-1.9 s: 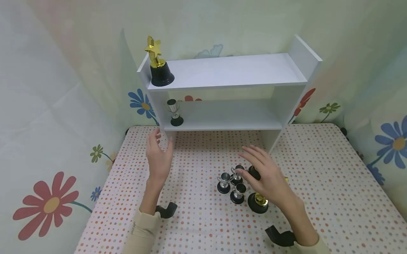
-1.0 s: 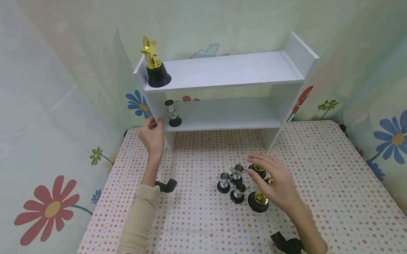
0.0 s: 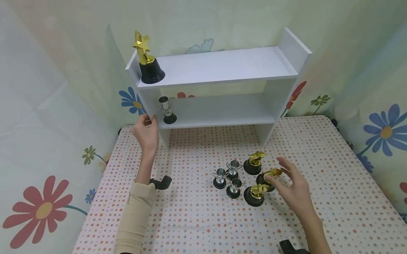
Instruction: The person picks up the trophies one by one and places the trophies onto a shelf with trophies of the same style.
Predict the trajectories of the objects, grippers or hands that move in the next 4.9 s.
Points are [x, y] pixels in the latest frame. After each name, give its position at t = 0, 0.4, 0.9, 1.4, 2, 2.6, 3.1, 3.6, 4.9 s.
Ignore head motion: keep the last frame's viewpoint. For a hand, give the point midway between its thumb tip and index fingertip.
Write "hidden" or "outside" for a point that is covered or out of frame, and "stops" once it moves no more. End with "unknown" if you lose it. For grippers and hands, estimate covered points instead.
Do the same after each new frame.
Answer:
gold star trophy with black base: [269, 178] [269, 178] [269, 179] [269, 179] [277, 174] [275, 159] [247, 145] [218, 119] [184, 55]
right hand: [281, 167] [280, 171] [277, 178] [279, 181] [286, 177] [285, 160] [259, 145] [229, 119] [191, 59]

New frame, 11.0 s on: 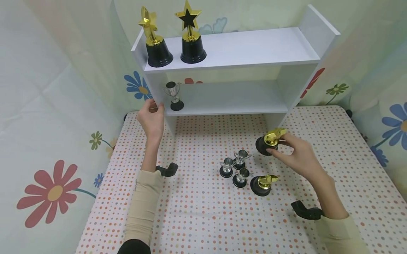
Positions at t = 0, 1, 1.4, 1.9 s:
gold star trophy with black base: [270, 141] [269, 117] [269, 104] [265, 90]
right hand: [281, 146] [277, 123] [279, 107] [276, 96]

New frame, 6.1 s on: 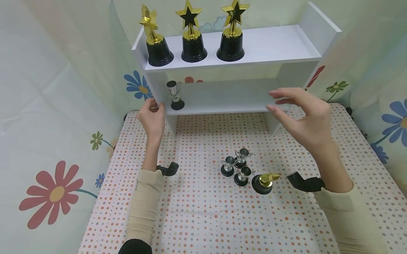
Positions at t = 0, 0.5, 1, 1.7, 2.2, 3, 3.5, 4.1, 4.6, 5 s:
gold star trophy with black base: [265, 182] [265, 182] [265, 182] [265, 182] [265, 181] [266, 181] [269, 180] [276, 168] [282, 152] [285, 139]
right hand: [280, 100] [273, 130] [268, 160] [268, 174] [269, 179] [273, 183] [278, 183] [284, 173] [290, 160] [292, 147]

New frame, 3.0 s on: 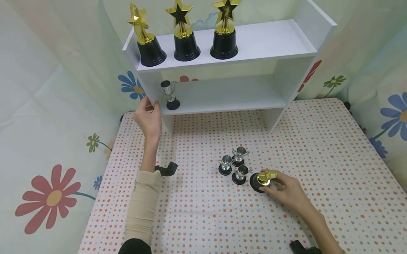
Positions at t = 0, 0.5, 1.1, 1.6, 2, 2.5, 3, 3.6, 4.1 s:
gold star trophy with black base: [263, 180] [266, 179] [272, 167] [277, 152] [279, 138] [276, 121] [279, 105] [285, 79] [291, 48]
right hand: [271, 181] [276, 181] [281, 171] [287, 158] [289, 145] [286, 129] [290, 110] [298, 85] [298, 54]

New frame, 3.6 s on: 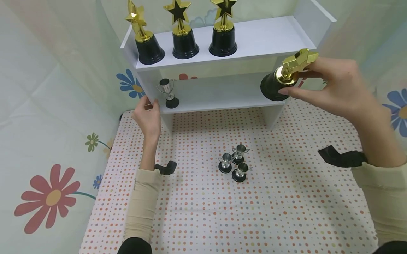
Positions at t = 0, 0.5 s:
gold star trophy with black base: [286, 76] [290, 44]
right hand: [297, 83] [298, 51]

